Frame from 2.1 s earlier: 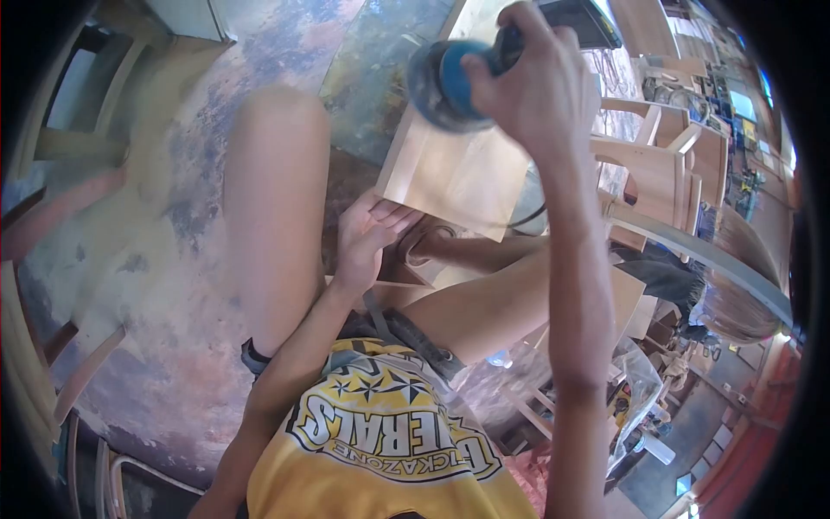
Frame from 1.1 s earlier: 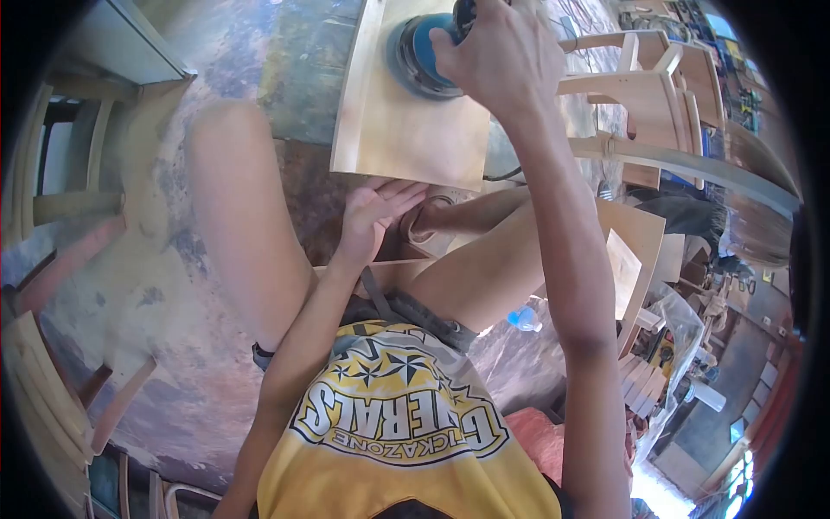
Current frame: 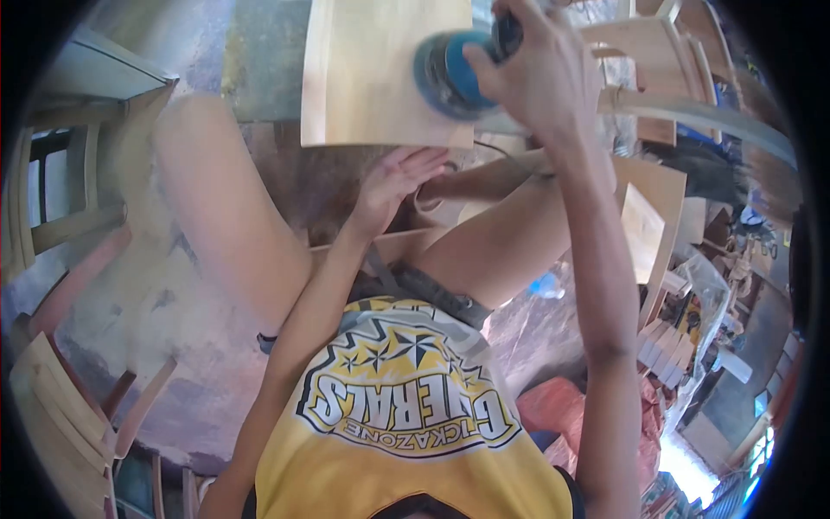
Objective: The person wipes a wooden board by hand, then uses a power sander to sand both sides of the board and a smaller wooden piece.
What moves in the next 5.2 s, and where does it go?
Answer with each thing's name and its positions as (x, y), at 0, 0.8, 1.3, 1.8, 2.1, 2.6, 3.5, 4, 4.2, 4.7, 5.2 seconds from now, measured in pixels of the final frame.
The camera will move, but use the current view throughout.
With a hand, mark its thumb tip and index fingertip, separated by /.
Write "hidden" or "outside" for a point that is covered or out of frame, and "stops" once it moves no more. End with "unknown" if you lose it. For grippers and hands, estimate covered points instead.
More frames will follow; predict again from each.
blue orbital power sander: (464, 70) (458, 105) (434, 117) (315, 99) (330, 70) outside outside outside outside outside outside
light wooden board: (392, 54) (387, 72) (376, 68) (376, 4) outside (382, 34) (391, 19) stops
left hand: (410, 184)/(433, 143) (420, 177)/(449, 138) (356, 155)/(427, 135) (253, 170)/(338, 129) (265, 159)/(342, 117) (316, 128)/(299, 114) (310, 136)/(300, 123) (313, 135)/(306, 122) (312, 135)/(306, 122) (309, 142)/(299, 127) (313, 126)/(285, 112)
right hand: (475, 47)/(496, 8) (482, 88)/(504, 54) (460, 101)/(478, 58) (327, 72)/(326, 19) (345, 60)/(342, 9) outside outside unknown

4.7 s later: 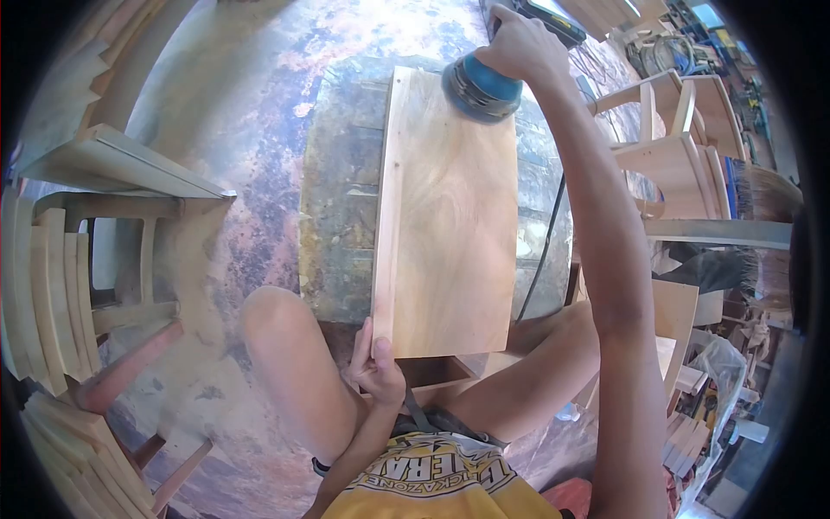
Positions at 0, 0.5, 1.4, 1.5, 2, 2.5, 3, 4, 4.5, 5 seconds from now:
blue orbital power sander: (485, 80) (435, 64) (529, 98) (524, 95) (524, 150) (536, 186) (503, 107) (458, 99) (508, 198) (507, 215)
light wooden board: (449, 210) (454, 226) (437, 217) (439, 220) (471, 230) (439, 213) (454, 214) (446, 221) (447, 227) (453, 244)
left hand: (378, 339)/(366, 313) (383, 335)/(358, 314) (461, 101)/(418, 53) (460, 106)/(418, 58) (489, 266)/(473, 204) (448, 118)/(439, 85) (445, 169)/(427, 116) (378, 115)/(372, 99) (400, 196)/(392, 153) (395, 360)/(383, 317)
right hand: (497, 51)/(503, 29) (428, 29)/(430, 4) (534, 68)/(534, 46) (526, 64)/(527, 41) (534, 119)/(536, 92) (551, 159)/(553, 116) (511, 70)/(513, 42) (461, 59)/(466, 37) (512, 167)/(529, 126) (514, 185)/(529, 142)

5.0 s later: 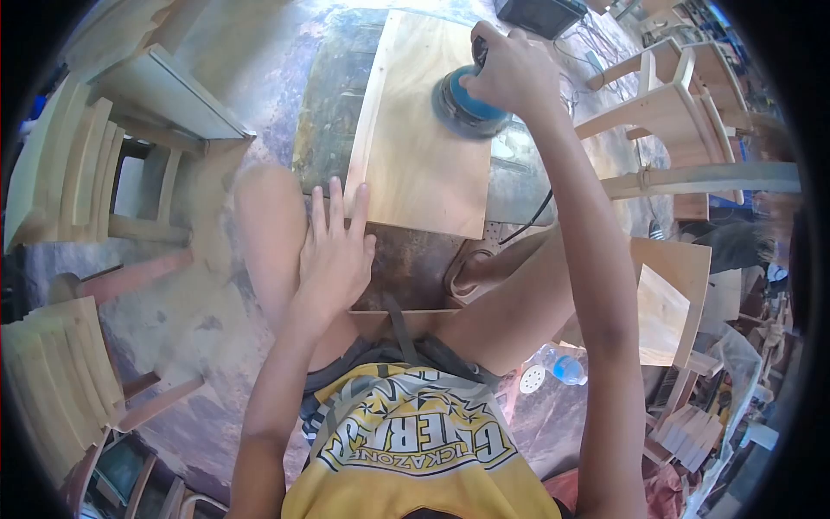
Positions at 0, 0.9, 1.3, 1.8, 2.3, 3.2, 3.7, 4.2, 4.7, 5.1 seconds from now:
blue orbital power sander: (472, 97) (423, 185) (463, 204) (461, 184) (341, 196) (396, 42) outside (485, 13) (461, 33) (492, 83)
light wooden board: (425, 123) (419, 122) (425, 147) (420, 145) (405, 103) (418, 106) (424, 118) (418, 130) (425, 117) (429, 127)
left hand: (370, 233)/(359, 182) (349, 193)/(340, 172) (372, 202)/(347, 169) (338, 188)/(341, 172) (293, 192)/(348, 186) (367, 198)/(352, 188) (401, 74)/(390, 39) (428, 33)/(388, 6) (486, 195)/(479, 135) (434, 109)/(422, 74)
right hand: (472, 69)/(482, 37) (437, 173)/(417, 136) (476, 197)/(470, 158) (475, 173)/(480, 139) (350, 184)/(336, 148) (401, 24)/outside outside outside (464, 2)/outside (509, 56)/(511, 41)

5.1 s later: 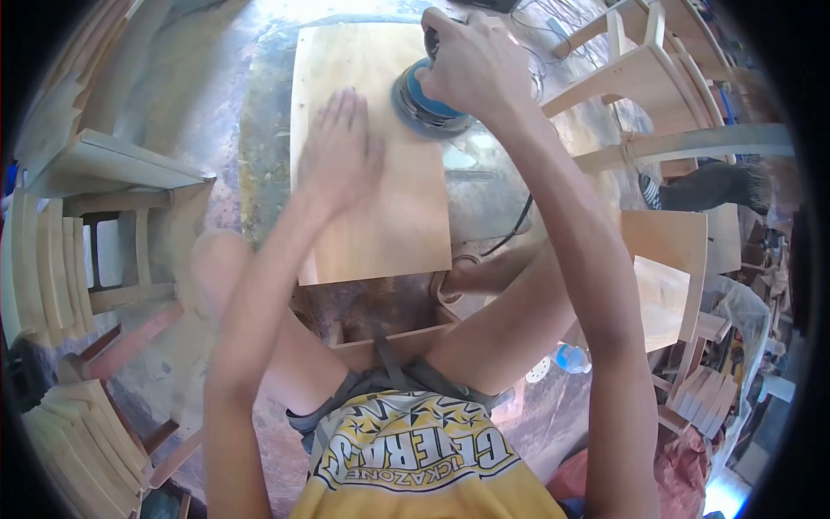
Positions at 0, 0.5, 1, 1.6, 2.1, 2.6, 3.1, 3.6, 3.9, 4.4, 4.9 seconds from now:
blue orbital power sander: (431, 95) (434, 84) (391, 45) (387, 7) (361, 9) (336, 13) (403, 12) (380, 68) (385, 63) (328, 18) (352, 107)
left hand: (375, 132)/(356, 94) (367, 73)/(338, 39) (349, 77)/(323, 42) (328, 73)/(297, 48) (310, 58)/(298, 47) (261, 50)/(237, 43) (374, 57)/(346, 22) (334, 116)/(320, 84) (321, 63)/(325, 38) (271, 47)/(269, 47) (293, 42)/(290, 40)
right hand: (445, 58)/(447, 37) (436, 50)/(430, 18) (391, 14)/outside outside outside outside outside (374, 37)/(365, 8) (380, 28)/outside outside (355, 88)/(344, 57)

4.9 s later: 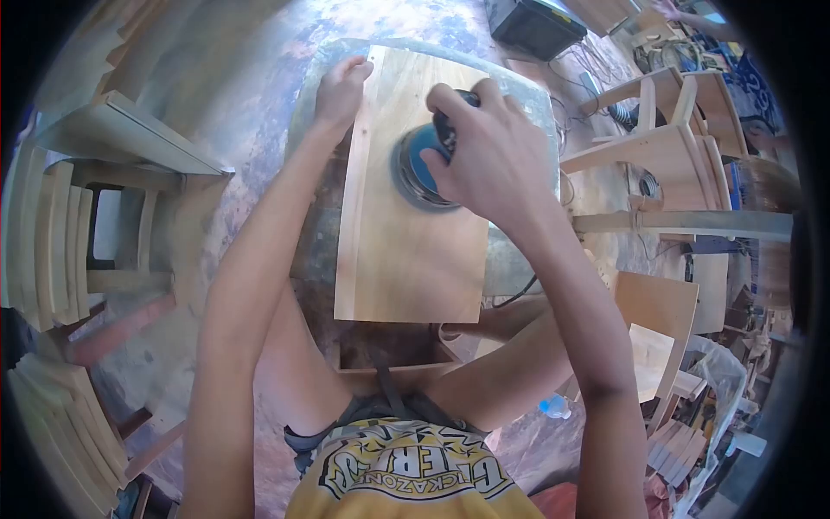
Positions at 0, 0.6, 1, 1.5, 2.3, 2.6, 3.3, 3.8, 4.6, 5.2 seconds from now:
blue orbital power sander: (433, 160) (479, 55) (463, 94) (469, 272) (551, 398) (589, 377) (701, 336) (478, 125) (191, 299) (187, 343)
light wooden board: (415, 188) (422, 178) (435, 195) (453, 225) (427, 227) (461, 270) (449, 227) (432, 199) (431, 190) (426, 208)
left hand: (362, 59)/(354, 53) (400, 81)/(380, 40) (424, 202)/(410, 146) (423, 381)/(410, 340) (336, 302)/(288, 270) (340, 345)/(271, 323) (357, 302)/(314, 255) (333, 259)/(310, 203) (346, 243)/(326, 203) (349, 249)/(318, 200)
right hand: (440, 142)/(436, 105) (481, 26)/outside (462, 65)/(467, 31) (484, 262)/(478, 219) (552, 420)/(558, 408) (585, 390)/(611, 371) (719, 327)/(783, 239) (480, 93)/outside (130, 254)/(70, 118) (111, 315)/(44, 194)

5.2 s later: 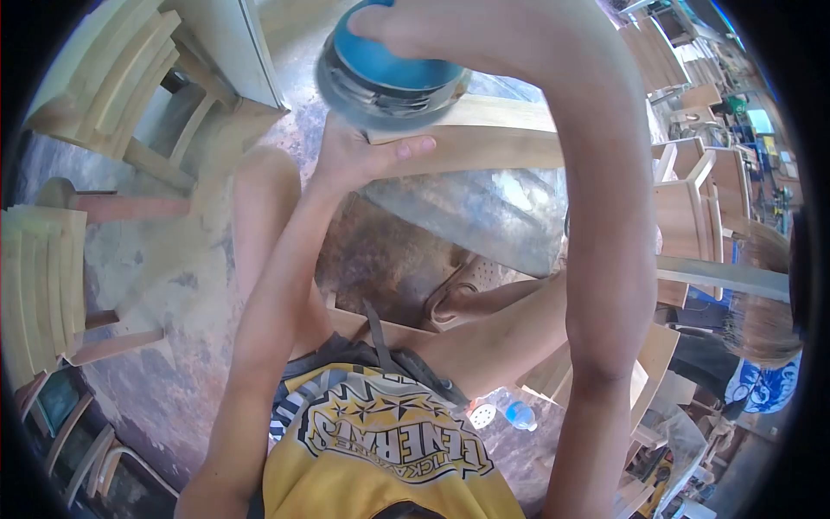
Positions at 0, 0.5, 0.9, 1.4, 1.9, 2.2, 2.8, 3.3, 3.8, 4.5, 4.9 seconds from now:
blue orbital power sander: (393, 61) (550, 86) (614, 119) (641, 131) (619, 109) (635, 123) (647, 148) (650, 179) (655, 174) (613, 124) (641, 143)
light wooden board: (490, 136) (500, 145) (547, 156) (547, 146) (551, 148) (553, 149) (568, 156) (550, 146) (540, 142) (541, 154) (558, 157)
left hand: (433, 139)/(420, 101) (432, 149)/(413, 116) (448, 133)/(457, 84) (490, 147)/(481, 96) (493, 156)/(495, 111) (487, 158)/(485, 106) (489, 159)/(489, 112) (490, 162)/(497, 118) (491, 168)/(494, 121) (496, 164)/(486, 114) (493, 165)/(494, 119)
right hand: outside (577, 53)/(596, 25) (635, 90)/(645, 70) (661, 113)/(670, 95) (649, 98)/(645, 71) (657, 108)/(663, 80) (668, 131)/(678, 117) (669, 159)/(682, 133) (671, 157)/(685, 137) (639, 99)/(639, 76) (663, 121)/(676, 102)

